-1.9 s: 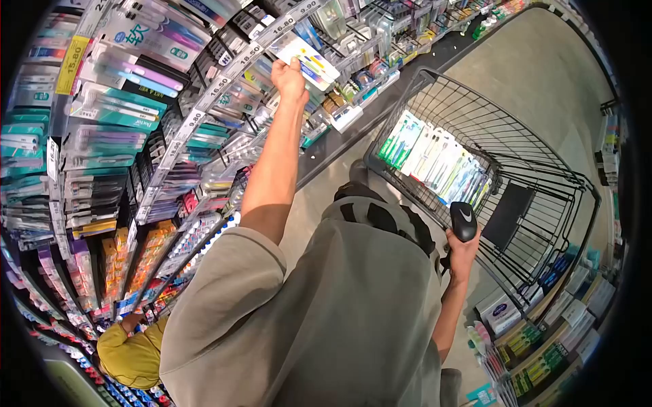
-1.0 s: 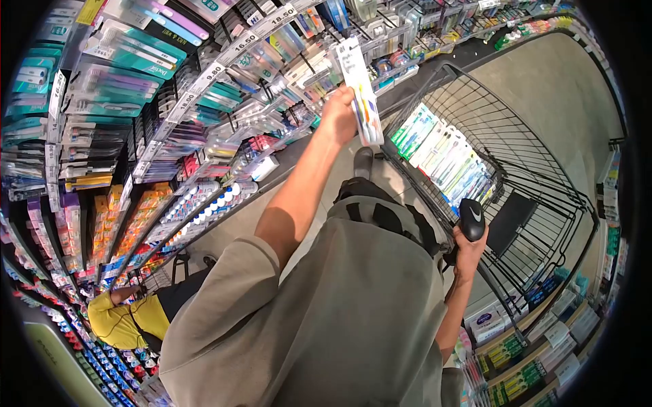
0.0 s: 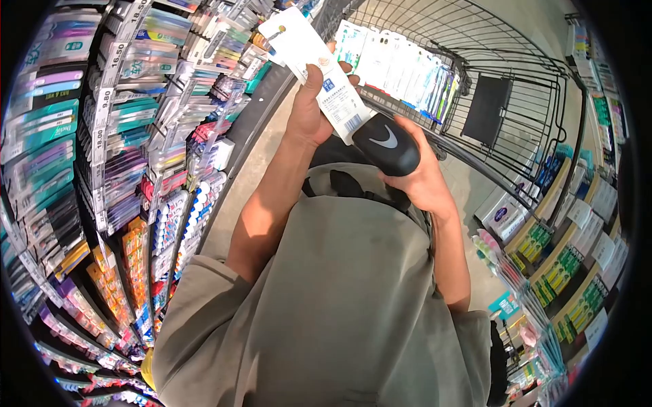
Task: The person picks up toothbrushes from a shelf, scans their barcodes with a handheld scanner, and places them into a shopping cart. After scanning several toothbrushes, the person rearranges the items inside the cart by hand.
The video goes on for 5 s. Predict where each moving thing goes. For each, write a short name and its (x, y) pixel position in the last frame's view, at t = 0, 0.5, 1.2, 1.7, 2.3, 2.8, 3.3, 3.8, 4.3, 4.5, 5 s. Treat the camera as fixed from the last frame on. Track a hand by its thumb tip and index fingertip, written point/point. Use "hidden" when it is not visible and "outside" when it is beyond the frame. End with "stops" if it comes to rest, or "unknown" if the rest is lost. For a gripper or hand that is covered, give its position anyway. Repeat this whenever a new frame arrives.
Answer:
black handheld barcode scanner: (387, 144) (417, 121) (444, 121) (445, 113) (439, 113) stops
white pack of orange and yellow toothbrushes: (318, 76) (331, 49) (351, 58) (355, 56) stops
toothbrush pack with blue and yellow label: hidden hidden hidden hidden (170, 24) (170, 24) (175, 17) (174, 22) (180, 27) (185, 30) (178, 41)
left hand: (305, 65)/(331, 47) (345, 31)/(347, 19) (368, 57)/(343, 45) (362, 49)/(348, 45) (224, 1)/(204, 2) (178, 26)/(157, 40) (171, 18)/(158, 35) (165, 28)/(158, 36) (162, 34)/(159, 39) (164, 34)/(163, 36) (162, 42)/(163, 39)
right hand: (380, 175)/(397, 119) (399, 141)/(427, 108) (425, 124)/(459, 117) (427, 117)/(457, 108) (425, 124)/(449, 104) (423, 123)/(447, 104) (422, 120)/(445, 100) (421, 120)/(444, 100) (420, 123)/(445, 103) stops

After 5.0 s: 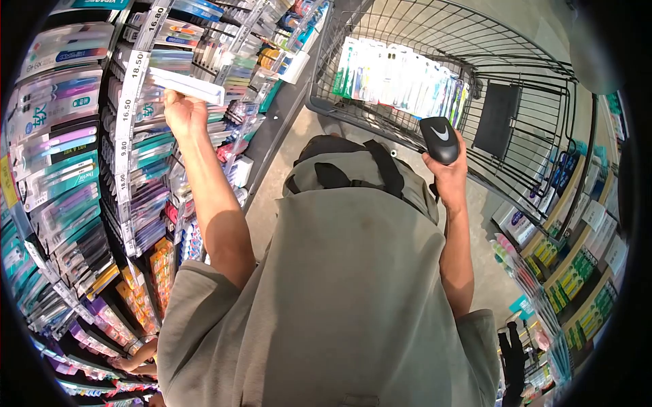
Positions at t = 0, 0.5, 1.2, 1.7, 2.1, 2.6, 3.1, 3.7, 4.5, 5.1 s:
black handheld barcode scanner: (440, 139) (442, 141) (377, 161) (440, 141) (449, 137) (447, 137) (445, 136) (438, 137) (427, 148) (411, 161)
toothbrush pack with blue and yellow label: (183, 84) (214, 91) (318, 85) (367, 51) (355, 66) (355, 65) (355, 75) stops
white toothbrush pack with teal lettering: hidden hidden hidden hidden hidden hidden hidden hidden (158, 124) (159, 101)
left hand: (168, 87)/(169, 84) (193, 92)/(213, 79) (293, 80)/(337, 56) (389, 47)/(360, 30) (369, 72)/(338, 62) (358, 73)/(332, 56) (363, 44)/(365, 41) (293, 154)/(293, 150) (189, 136)/(182, 133) (153, 106)/(148, 110)
right hand: (425, 155)/(449, 129) (426, 158)/(452, 128) (374, 195)/(378, 137) (424, 157)/(455, 129) (437, 147)/(459, 130) (437, 144)/(458, 131) (430, 148)/(452, 126) (424, 152)/(437, 139) (409, 162)/(421, 149) (394, 170)/(407, 160)

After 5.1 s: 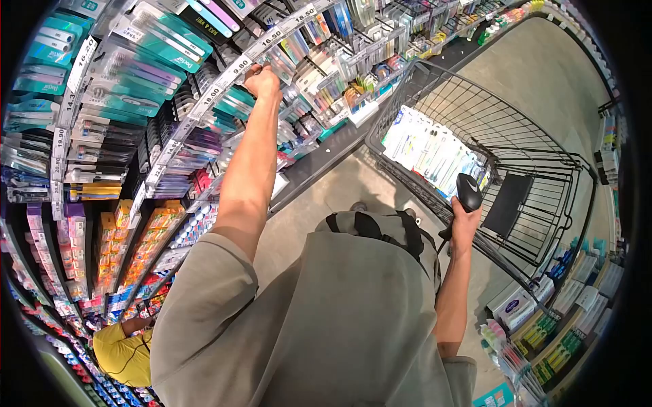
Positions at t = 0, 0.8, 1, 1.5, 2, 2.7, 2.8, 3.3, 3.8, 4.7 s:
black handheld barcode scanner: (469, 192) (469, 193) (470, 194) (436, 198) (360, 215) (368, 213) (390, 206) (493, 212) (487, 222) (486, 223)
white toothbrush pack with teal lettering: (277, 63) (294, 79) (309, 100) (316, 154) (317, 153) (329, 148) (346, 146) (430, 111) (398, 134) (404, 128)
left hand: (267, 64)/(259, 65) (271, 69)/(273, 75) (292, 90)/(293, 97) (318, 127)/(326, 129) (315, 123)/(333, 118) (332, 118)/(345, 117) (349, 118)/(362, 117) (427, 95)/(427, 93) (396, 124)/(395, 121) (410, 137)/(400, 120)
right hand: (455, 197)/(464, 193) (454, 198)/(464, 193) (455, 198)/(468, 193) (415, 211)/(435, 195) (349, 241)/(362, 209) (359, 238)/(371, 206) (375, 230)/(391, 199) (476, 221)/(487, 212) (476, 229)/(488, 221) (477, 231)/(488, 221)

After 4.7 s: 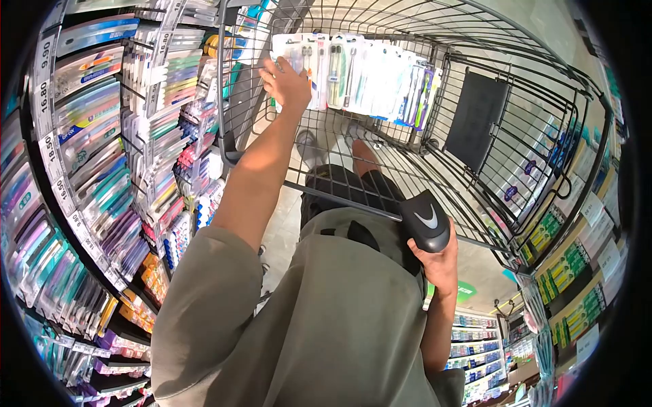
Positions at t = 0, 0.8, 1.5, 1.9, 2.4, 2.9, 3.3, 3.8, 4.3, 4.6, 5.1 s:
black handheld barcode scanner: (426, 221) (427, 220) (427, 219) (427, 218) (427, 218) (428, 218) (428, 217) (425, 216) (358, 215) (335, 208) (318, 204)
left hand: (303, 73)/(278, 60) (296, 58)/(290, 53) (294, 68)/(290, 56) (293, 67)/(289, 57) (297, 43)/(290, 32) (293, 47)/(291, 28) (289, 53)/(288, 31) (309, 97)/(307, 93) (241, 164)/(245, 152) (201, 190)/(202, 181) (160, 210)/(158, 206)
right hand: (408, 241)/(429, 214) (409, 242)/(428, 214) (409, 241)/(429, 214) (409, 241)/(428, 214) (409, 240)/(428, 214) (409, 239)/(428, 213) (409, 237)/(429, 210) (408, 237)/(425, 213) (344, 236)/(357, 208) (324, 227)/(336, 201) (308, 220)/(317, 200)

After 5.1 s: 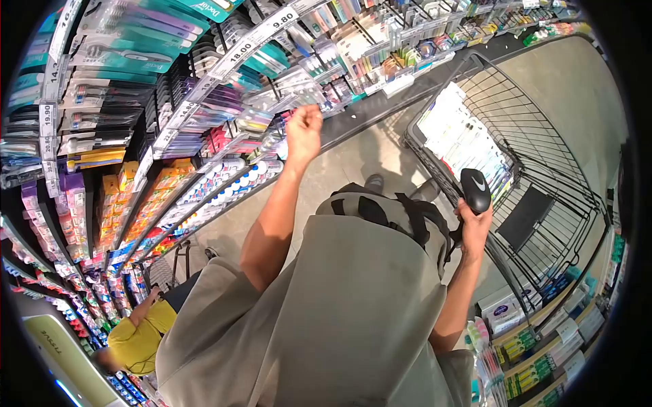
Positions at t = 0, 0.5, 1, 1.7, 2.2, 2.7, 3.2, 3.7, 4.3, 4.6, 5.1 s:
black handheld barcode scanner: (475, 190) (468, 215) (453, 240) (452, 230) (429, 222) (410, 222) (459, 216) (513, 229) (511, 237) stops
slim blue GANER toothbrush pack: hidden (286, 49) (303, 35) (307, 60) (340, 124) (389, 139) (432, 137) (455, 136) (455, 119) (456, 122) (458, 124)
left hand: (319, 113)/(318, 110) (285, 47)/(264, 40) (289, 33)/(278, 37) (278, 47)/(274, 47) (343, 103)/(353, 100) (399, 115)/(411, 117) (439, 113)/(450, 114) (457, 128)/(454, 123) (458, 111)/(456, 103) (456, 117)/(468, 116) (463, 130)/(466, 116)
right hand: (461, 199)/(471, 190) (452, 220)/(465, 213) (436, 244)/(451, 237) (434, 236)/(450, 227) (408, 238)/(431, 215) (391, 244)/(421, 215) (440, 236)/(458, 209) (504, 238)/(512, 228) (505, 247)/(511, 234) (505, 247)/(509, 235) (502, 247)/(505, 236)

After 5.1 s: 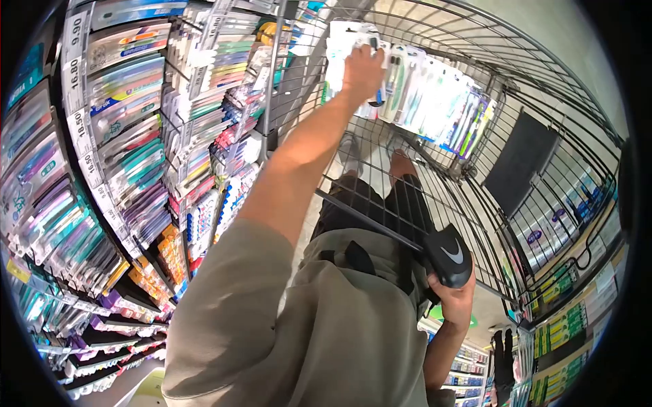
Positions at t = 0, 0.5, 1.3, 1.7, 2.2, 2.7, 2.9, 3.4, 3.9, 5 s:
black handheld barcode scanner: (447, 256) (454, 252) (459, 253) (455, 255) (457, 256) (457, 254) (458, 254) (458, 254) (376, 272) hidden
left hand: (383, 73)/(380, 51) (371, 71)/(376, 54) (371, 79)/(376, 66) (371, 82)/(379, 67) (365, 75)/(377, 60) (370, 76)/(379, 61) (371, 75)/(380, 59) (377, 80)/(378, 62) (286, 282)/(298, 265) unknown
right hand: (427, 280)/(448, 250) (433, 272)/(451, 248) (435, 276)/(450, 250) (433, 280)/(452, 252) (435, 280)/(453, 253) (435, 280)/(454, 250) (435, 279)/(454, 250) (436, 276)/(451, 249) (356, 293)/(381, 261) unknown

